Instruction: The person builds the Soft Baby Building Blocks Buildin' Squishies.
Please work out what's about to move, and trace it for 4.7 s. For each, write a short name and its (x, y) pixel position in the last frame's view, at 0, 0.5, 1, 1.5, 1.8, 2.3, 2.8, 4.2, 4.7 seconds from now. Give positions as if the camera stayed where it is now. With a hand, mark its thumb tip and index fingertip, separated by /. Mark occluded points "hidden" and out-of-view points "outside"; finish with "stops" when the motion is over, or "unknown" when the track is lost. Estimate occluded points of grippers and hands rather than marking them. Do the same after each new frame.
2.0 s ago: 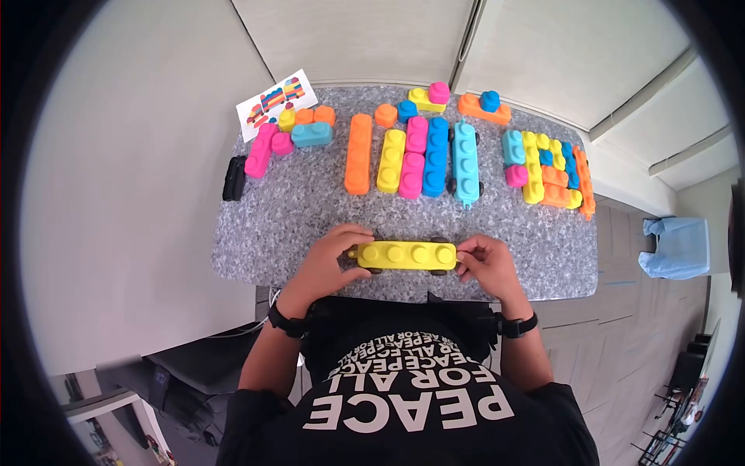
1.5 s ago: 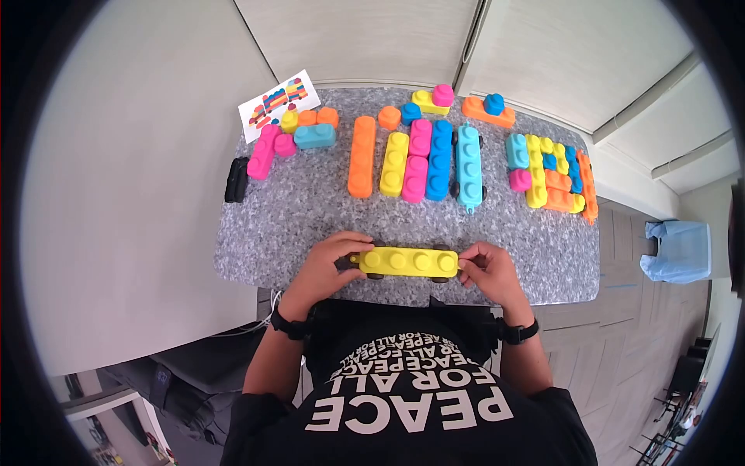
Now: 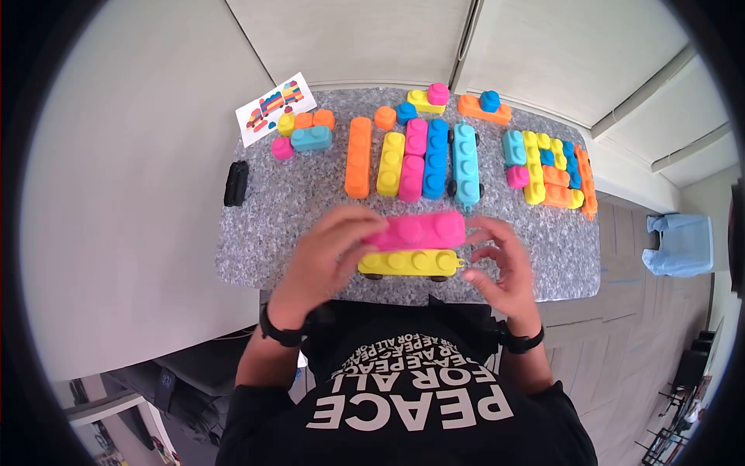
yellow wheeled base block: (407, 263) (407, 263) (414, 272) (390, 267) (392, 268) (385, 261) (388, 260) (404, 271) (405, 271)
pink three-stud block: (413, 231) (422, 259) (423, 261) (424, 262) (427, 262) (428, 262) (429, 262) (425, 261) (423, 261)
pink single-stud block: (282, 148) (282, 148) (282, 148) (282, 148) (282, 148) (282, 147) (274, 157) (374, 261) (373, 261)
left hand: (368, 246)/(381, 223) (395, 274)/(405, 245) (401, 289)/(406, 256) (403, 278)/(405, 237) (408, 280)/(413, 239) (281, 154)/(278, 128) (285, 163)/(275, 142) (383, 275)/(382, 248) (388, 279)/(385, 247)
right hand: (459, 273)/(474, 225) (436, 282)/(439, 243) (445, 285)/(449, 261) (434, 281)/(439, 248) (435, 279)/(439, 251) (437, 277)/(442, 253) (439, 278)/(443, 253) (432, 280)/(436, 250) (431, 280)/(435, 251)

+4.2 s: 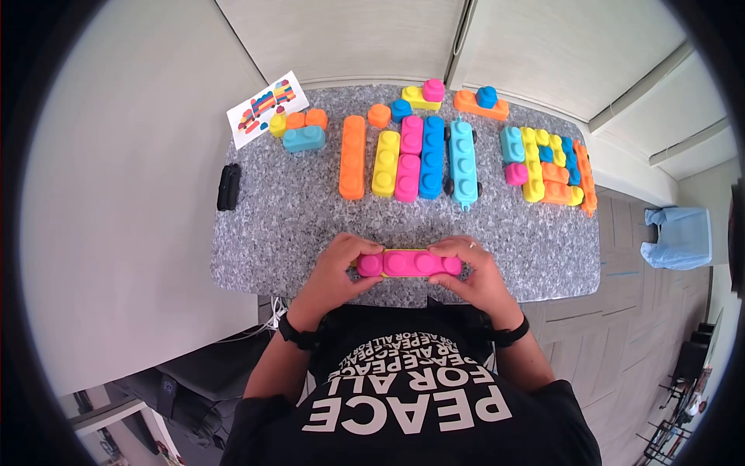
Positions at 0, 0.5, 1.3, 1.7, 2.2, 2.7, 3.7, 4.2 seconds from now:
left hand: (380, 279)/(379, 251) (385, 282)/(381, 250) (401, 284)/(401, 251) (402, 284)/(402, 251) (401, 284)/(401, 251) (400, 283)/(400, 250) (401, 284)/(401, 250) (360, 239)/(352, 204)

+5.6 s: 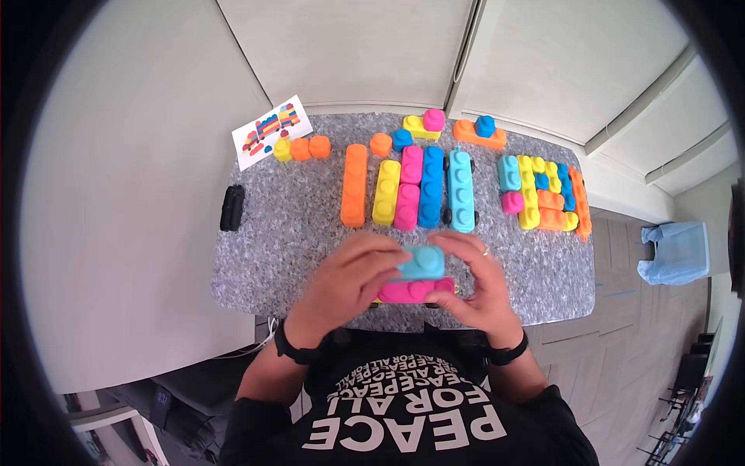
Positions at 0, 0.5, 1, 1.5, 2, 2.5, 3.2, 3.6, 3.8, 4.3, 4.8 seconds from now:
pink three-stud block: (417, 291) (398, 289) (396, 291) (396, 291) (396, 290) (397, 290) (400, 290) hidden hidden hidden (411, 302)
light blue two-stud block: (417, 262) (434, 283) (432, 287) (433, 291) (436, 292) (442, 293) (439, 292) (439, 292) (438, 291) (437, 294) (445, 298)
yellow single-stud block: (283, 149) (283, 149) (283, 149) (283, 149) (283, 149) (279, 157) (377, 287) (394, 290) stops
left hand: (393, 273)/(403, 255) (406, 313)/(408, 269) (405, 309)/(406, 276) (405, 307)/(406, 277) (337, 197)/(329, 166) (278, 166)/(277, 145) (376, 304)/(382, 269) (396, 309)/(402, 273) (395, 309)/(401, 274) (396, 306)/(402, 275) (360, 256)/(348, 207)
right hand: (427, 294)/(435, 244) (428, 300)/(430, 279) (427, 301)/(429, 288) (419, 306)/(424, 278) (418, 308)/(424, 281) (418, 307)/(424, 282) (418, 308)/(425, 281) (418, 308)/(425, 281) (418, 308)/(425, 281) (417, 312)/(425, 276) (468, 306)/(481, 241)

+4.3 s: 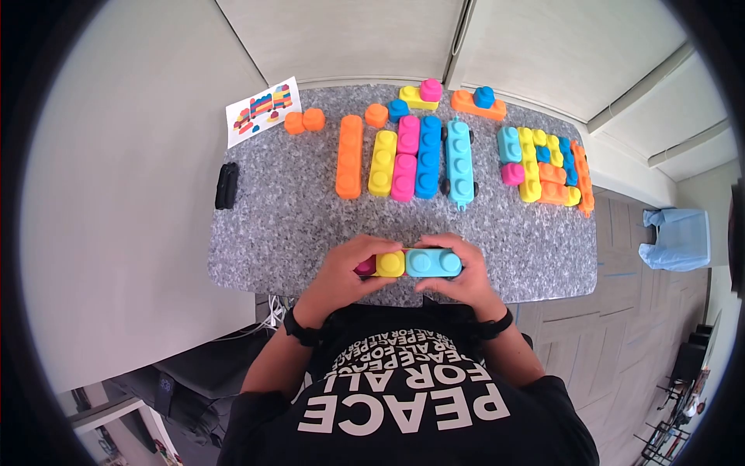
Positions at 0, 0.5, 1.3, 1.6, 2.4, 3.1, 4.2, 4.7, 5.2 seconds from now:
pink single-stud block: (365, 267) (363, 261) (363, 261) (363, 261) (363, 261) hidden hidden hidden (270, 260)
light blue two-stud block: (433, 263) (439, 266) (439, 266) (439, 266) (439, 266) (439, 266) (405, 277) (380, 270) (357, 263)
yellow single-stud block: (390, 263) (392, 264) (392, 264) (392, 264) (392, 264) (392, 264) (365, 268) hidden hidden
orange single-stud block: (294, 122) (294, 122) (296, 128) (321, 153) (425, 263) (419, 263) (386, 262) hidden hidden
orange single-stud block: (313, 119) (313, 119) (314, 126) (411, 219) (467, 251) (452, 262) (417, 263) (347, 262) (344, 261)
light blue wheeled base block: (459, 163) (459, 163) (459, 163) (459, 163) (459, 163) (459, 163) (459, 163) (459, 163) (465, 215)
left hand: (393, 279)/(398, 246) (355, 227)/(342, 177) (311, 138)/(316, 111) (399, 237)/(412, 204) (428, 286)/(443, 238) (424, 278)/(431, 244) (391, 283)/(393, 244) (350, 291)/(354, 237) (343, 279)/(344, 247)
right hand: (414, 285)/(422, 247) (467, 279)/(480, 211) (471, 263)/(483, 222) (433, 280)/(453, 221) (467, 269)/(476, 234) (448, 277)/(448, 247) (409, 286)/(421, 233) (454, 210)/(468, 176) (459, 247)/(480, 236)

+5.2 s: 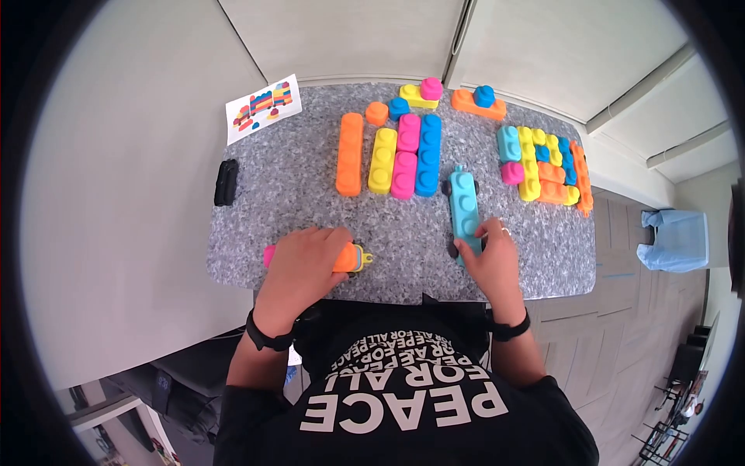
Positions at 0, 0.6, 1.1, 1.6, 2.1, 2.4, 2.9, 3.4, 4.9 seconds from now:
yellow wheeled base block: (361, 259) (360, 256) (362, 255) (346, 260) (331, 243) (317, 247) (294, 253) stops
pink single-stud block: (270, 256) (269, 249) (269, 242) (258, 241) (243, 243) stops
light blue two-stud block: (359, 259) (350, 257) (353, 257) (337, 263) (316, 246) (306, 248) (281, 253) stops
orange single-stud block: (345, 257) (333, 254) (342, 253) (329, 259) (312, 238) (308, 232) stops
light blue wheeled base block: (464, 213) (438, 257) (421, 260) (401, 258) (386, 243) (391, 247) stops
orange four-stud block: (349, 154) (349, 154) (349, 154) (349, 154) (349, 154) (349, 154) (345, 152) (408, 220) (403, 238)
left hand: (343, 276)/(344, 243) (333, 270)/(335, 240) (340, 264)/(342, 238) (324, 263)/(327, 242) (311, 252)/(313, 222) (353, 288)/(352, 247) (372, 313)/(374, 289) (375, 281)/(376, 258) (391, 254)/(379, 210)
right hand: (459, 245)/(480, 234) (467, 274)/(455, 246) (451, 275)/(436, 247) (434, 268)/(420, 241) (420, 255)/(410, 226) (376, 212)/(374, 187) (348, 181)/(352, 175) (465, 235)/(455, 222) (432, 252)/(442, 213)

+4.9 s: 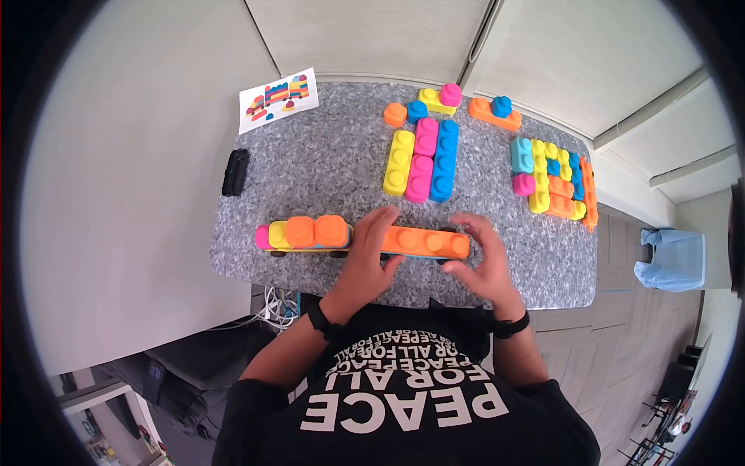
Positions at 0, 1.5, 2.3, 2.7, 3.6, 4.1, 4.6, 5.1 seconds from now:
orange four-stud block: (419, 242) (378, 237) stops
yellow three-stud block: (398, 162) (404, 178) (428, 227) (427, 232) stops
dark blue single-stud block: (417, 112) (417, 112) (417, 112) (417, 112) (417, 112) (414, 111) (415, 113) (376, 229)
left hand: (402, 257)/(395, 212) (394, 251)/(369, 201) (396, 252)/(399, 223) (397, 251)/(392, 238) (395, 250)/(385, 218) (396, 251)/(381, 211) (396, 251)/(369, 202) (394, 250)/(359, 196)
right hand: (445, 258)/(457, 220) (450, 191)/(442, 170) (448, 254)/(450, 229) (445, 253)/(446, 241) (474, 207)/(483, 171) (424, 113)/(414, 96) (420, 117)/(415, 101) (378, 232)/(370, 213)

